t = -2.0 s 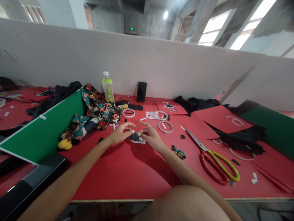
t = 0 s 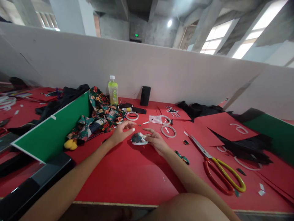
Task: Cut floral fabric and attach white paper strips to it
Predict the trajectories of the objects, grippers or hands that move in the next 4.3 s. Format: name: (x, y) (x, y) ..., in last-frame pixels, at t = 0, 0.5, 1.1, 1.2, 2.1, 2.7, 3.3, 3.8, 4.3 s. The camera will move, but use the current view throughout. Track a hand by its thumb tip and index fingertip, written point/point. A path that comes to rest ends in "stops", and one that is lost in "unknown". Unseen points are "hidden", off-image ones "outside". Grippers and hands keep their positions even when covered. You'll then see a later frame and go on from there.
left hand: (135, 130)/(137, 126) (140, 137)/(143, 136) (140, 137)/(143, 136) (140, 137)/(143, 136) (139, 137)/(143, 134) (140, 137)/(144, 135) (140, 135)/(143, 134) stops
right hand: (144, 137)/(143, 130) (145, 137)/(143, 126) (145, 137)/(146, 127) (145, 137)/(146, 127) (146, 135)/(147, 131) (148, 135)/(146, 130) (146, 137)/(145, 123) stops

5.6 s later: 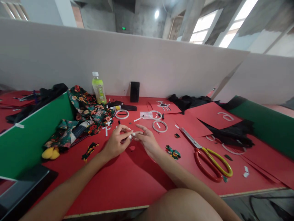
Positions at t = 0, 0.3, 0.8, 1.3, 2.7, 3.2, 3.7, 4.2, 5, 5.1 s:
left hand: (129, 136)/(135, 132) (129, 137)/(136, 132) (129, 134)/(134, 131) (129, 133)/(131, 137) (128, 138)/(136, 133) (128, 138)/(137, 131) (128, 138)/(136, 132) (130, 136)/(134, 136) (129, 135)/(130, 139) (129, 136)/(130, 139)
right hand: (134, 135)/(136, 125) (135, 134)/(136, 125) (134, 134)/(136, 123) (131, 136)/(135, 123) (134, 134)/(137, 122) (135, 135)/(138, 120) stops

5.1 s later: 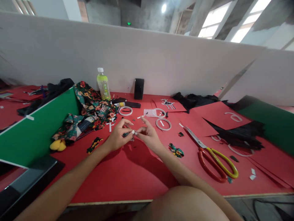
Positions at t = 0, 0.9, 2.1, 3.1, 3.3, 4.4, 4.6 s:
left hand: (133, 132)/(134, 136) (132, 131)/(133, 135) (133, 132)/(136, 132) (120, 119)/(121, 120) (115, 118)/(116, 115) (128, 131)/(131, 127) (128, 133)/(132, 128)

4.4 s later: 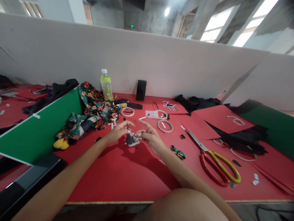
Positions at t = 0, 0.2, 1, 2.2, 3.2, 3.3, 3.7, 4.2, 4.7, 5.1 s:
small floral fabric piece with white strips: (132, 140) (132, 141) (131, 140) (131, 142) (136, 133) (136, 133) (135, 132) (135, 139) (137, 139) (138, 139)
left hand: (130, 132)/(133, 128) (130, 133)/(134, 128) (129, 134)/(132, 128) (129, 128)/(131, 126) (134, 133)/(139, 129) (134, 133)/(138, 129) (133, 132)/(136, 128) (134, 131)/(138, 128) (134, 133)/(140, 128) (133, 134)/(141, 128)
right hand: (139, 135)/(139, 120) (139, 135)/(138, 120) (141, 136)/(136, 125) (139, 136)/(135, 127) (139, 133)/(137, 121) (139, 133)/(137, 121) (138, 134)/(137, 120) (139, 132)/(139, 121) (140, 130)/(142, 121) (141, 130)/(145, 118)

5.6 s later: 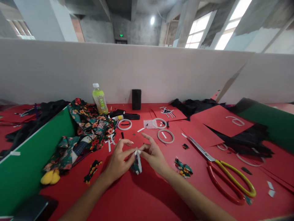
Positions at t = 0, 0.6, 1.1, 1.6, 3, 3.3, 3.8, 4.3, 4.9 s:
white paper backing strip: hidden hidden hidden hidden hidden hidden (120, 140) (112, 142) hidden
left hand: (134, 152)/(138, 148) (133, 151)/(136, 152) (133, 150)/(135, 153) (132, 150)/(135, 152) (133, 153)/(136, 152) (132, 152)/(135, 154) (118, 139)/(120, 139) (107, 140)/(114, 138) (133, 152)/(137, 147)
right hand: (138, 151)/(142, 134) (137, 154)/(139, 136) (137, 154)/(138, 136) (137, 154)/(137, 137) (137, 155)/(137, 139) (137, 155)/(136, 139) (138, 154)/(138, 140) stops

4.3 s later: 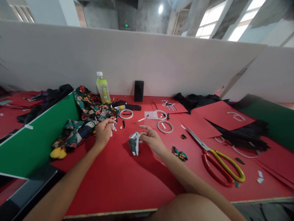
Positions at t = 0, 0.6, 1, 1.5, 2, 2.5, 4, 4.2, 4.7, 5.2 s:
left hand: (109, 125)/(116, 124) (134, 136)/(137, 132) (133, 135)/(136, 132) (134, 136)/(139, 133) (133, 136)/(139, 133) (129, 129)/(131, 125) (135, 137)/(137, 136) stops

